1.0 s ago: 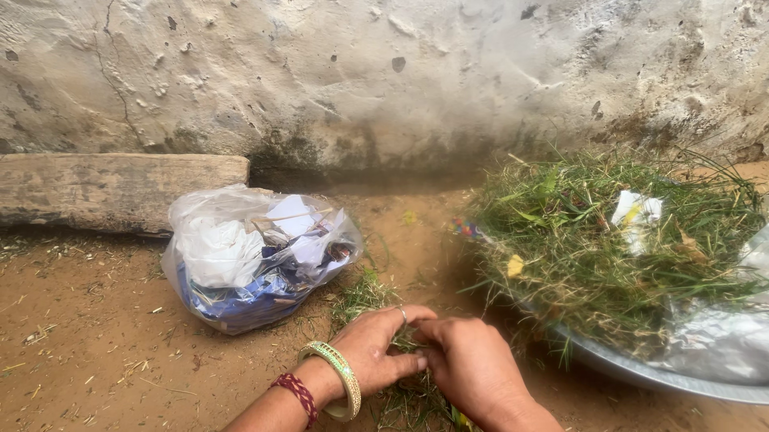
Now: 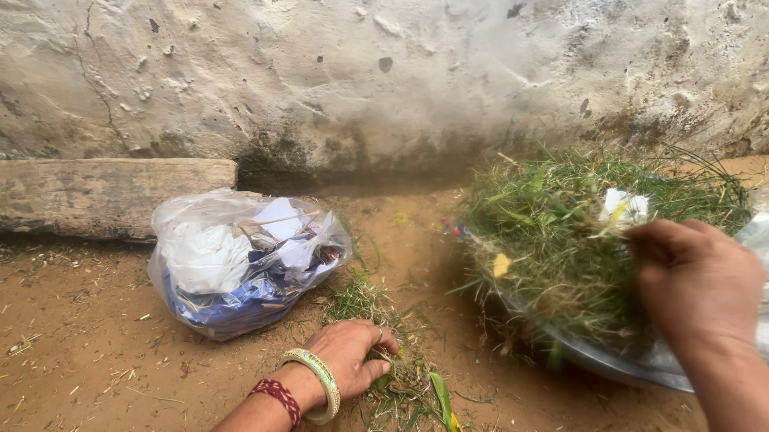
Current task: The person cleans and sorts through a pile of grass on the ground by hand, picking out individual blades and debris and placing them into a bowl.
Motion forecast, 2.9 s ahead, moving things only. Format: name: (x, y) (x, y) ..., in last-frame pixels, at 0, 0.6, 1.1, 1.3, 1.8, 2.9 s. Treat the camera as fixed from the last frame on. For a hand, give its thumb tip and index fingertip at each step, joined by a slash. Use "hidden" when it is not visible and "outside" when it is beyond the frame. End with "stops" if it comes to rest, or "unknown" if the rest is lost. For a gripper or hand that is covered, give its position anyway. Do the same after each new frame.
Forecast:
small tuft of grass blades: (610, 233) (637, 302) hidden hidden hidden hidden
left hand: (386, 369)/(390, 352) (387, 376)/(390, 359) (384, 382)/(389, 360) (386, 384)/(390, 363) (376, 393)/(383, 371) (385, 390)/(392, 370)
right hand: (640, 248)/(629, 244) (647, 296)/(668, 301) (623, 254)/(638, 252) (558, 244)/(569, 237) (434, 418)/(411, 356) outside/(414, 393)

